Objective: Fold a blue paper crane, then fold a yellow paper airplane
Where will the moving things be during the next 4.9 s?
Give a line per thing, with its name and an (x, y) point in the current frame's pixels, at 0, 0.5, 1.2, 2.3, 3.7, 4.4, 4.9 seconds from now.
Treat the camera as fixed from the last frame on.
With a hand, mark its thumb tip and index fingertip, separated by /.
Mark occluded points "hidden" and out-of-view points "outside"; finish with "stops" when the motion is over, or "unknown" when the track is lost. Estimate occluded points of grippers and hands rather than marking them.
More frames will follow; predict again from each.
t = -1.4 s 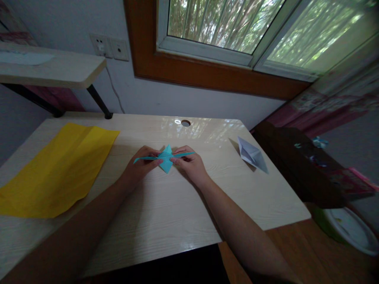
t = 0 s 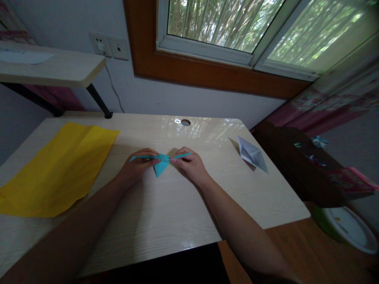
left hand: (161, 160)/(160, 161) (159, 159)/(158, 159) (158, 156)/(156, 156) (161, 165)/(162, 162) (156, 157)/(155, 150) (149, 149)/(144, 138) (142, 145)/(131, 145)
right hand: (171, 161)/(172, 161) (181, 154)/(181, 156) (194, 144)/(192, 146) (169, 164)/(167, 161) (174, 163)/(173, 158) (178, 157)/(177, 154) (173, 169)/(168, 162)

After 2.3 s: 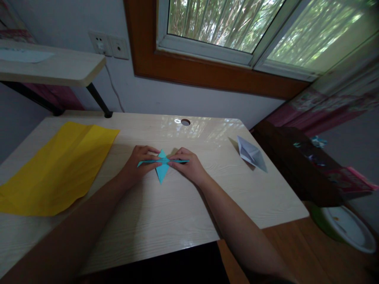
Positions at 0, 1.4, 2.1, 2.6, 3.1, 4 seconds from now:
blue paper crane: (162, 162) (167, 159) (162, 153) (159, 155) (158, 154) (161, 154)
left hand: (161, 165)/(162, 162) (155, 156)/(154, 150) (149, 149)/(143, 138) (142, 145)/(131, 144) (149, 147)/(150, 149) (157, 157)/(160, 151)
right hand: (169, 163)/(167, 161) (174, 162)/(173, 157) (177, 156)/(177, 153) (172, 169)/(168, 161) (179, 154)/(174, 148) (172, 159)/(171, 158)

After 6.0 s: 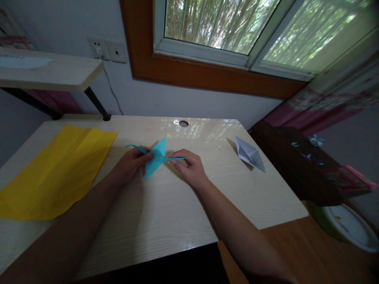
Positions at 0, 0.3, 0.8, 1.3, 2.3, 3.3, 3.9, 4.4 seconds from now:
blue paper crane: (158, 157) (159, 158) (161, 159) (160, 157) (162, 154) (163, 156) (163, 155) (177, 146)
left hand: (153, 155)/(153, 152) (153, 157)/(152, 155) (155, 160)/(153, 156) (156, 159)/(154, 154) (149, 151)/(146, 146) (151, 157)/(150, 146) (150, 153)/(148, 145) (147, 152)/(141, 138)
right hand: (171, 162)/(169, 158) (171, 159)/(171, 157) (169, 162)/(171, 163) (169, 160)/(173, 162) (178, 153)/(177, 150) (175, 158)/(177, 154) (177, 156)/(178, 155) (190, 149)/(190, 149)

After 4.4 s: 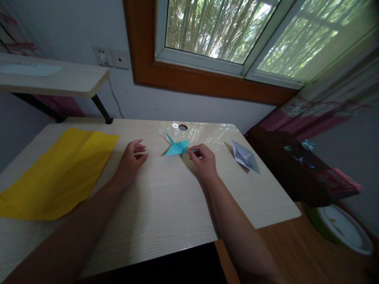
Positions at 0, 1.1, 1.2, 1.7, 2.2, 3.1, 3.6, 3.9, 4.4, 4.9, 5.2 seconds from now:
blue paper crane: (177, 148) (222, 145) (221, 143) (225, 144) (223, 145) (227, 144) stops
yellow sheet of paper: (62, 171) (62, 171) (62, 171) (62, 171) (62, 171) (62, 171) (62, 171) (62, 171) (62, 171) (86, 168) (133, 172)
left hand: (148, 154)/(142, 141) (150, 155)/(150, 147) (150, 156)/(151, 147) (151, 156)/(152, 148) (151, 157)/(152, 149) (150, 157)/(152, 150) (150, 156)/(152, 150) (149, 159)/(153, 151) (111, 161)/(109, 147) (112, 171)/(112, 159) (149, 185)/(155, 172)
right hand: (190, 151)/(189, 152) (233, 151)/(233, 150) (232, 150)/(232, 149) (236, 150)/(236, 149) (234, 152)/(236, 149) (241, 152)/(240, 152) (232, 152)/(236, 147) (195, 163)/(194, 163) (187, 166)/(183, 165) (188, 166)/(183, 165) (189, 165)/(183, 160)

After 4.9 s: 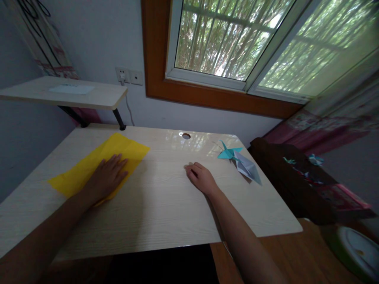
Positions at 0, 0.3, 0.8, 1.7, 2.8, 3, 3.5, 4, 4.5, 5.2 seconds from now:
yellow sheet of paper: (102, 166) (139, 173) (162, 176) (155, 167) (153, 159) (153, 157) (152, 156) (149, 165) (153, 164) (156, 160)
left hand: (122, 171)/(123, 161) (152, 186)/(158, 175) (161, 185)/(171, 177) (135, 163)/(136, 152) (130, 158)/(131, 149) (129, 157)/(129, 149) (126, 154)/(127, 153) (121, 151)/(119, 151) (132, 160)/(127, 143) (134, 163)/(135, 147)
right hand: (188, 171)/(184, 170) (189, 170)/(185, 166) (184, 175)/(183, 165) (182, 168)/(183, 158) (187, 164)/(192, 150) (188, 162)/(192, 151) (191, 160)/(191, 156) (184, 165)/(187, 156) (186, 161)/(190, 154) (192, 158)/(199, 148)

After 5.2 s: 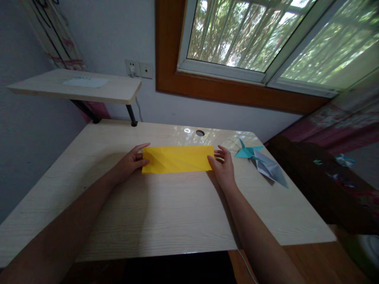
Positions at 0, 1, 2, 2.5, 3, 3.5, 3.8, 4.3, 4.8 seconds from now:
yellow sheet of paper: (178, 159) (159, 151) (175, 199) (174, 207) (176, 208) (175, 208) (175, 208) (176, 208) (178, 212)
left hand: (150, 160)/(150, 144) (132, 145)/(140, 138) (151, 161)/(153, 155) (154, 161)/(154, 150) (156, 161)/(154, 150) (156, 161)/(155, 157) (156, 163)/(157, 158) (155, 162)/(158, 159) (156, 165)/(161, 162)
right hand: (210, 156)/(218, 146) (184, 158)/(179, 155) (168, 175)/(167, 154) (170, 161)/(170, 163) (172, 161)/(176, 163) (172, 159)/(173, 154) (174, 157)/(173, 159) (172, 159)/(173, 156) (168, 163)/(170, 155)

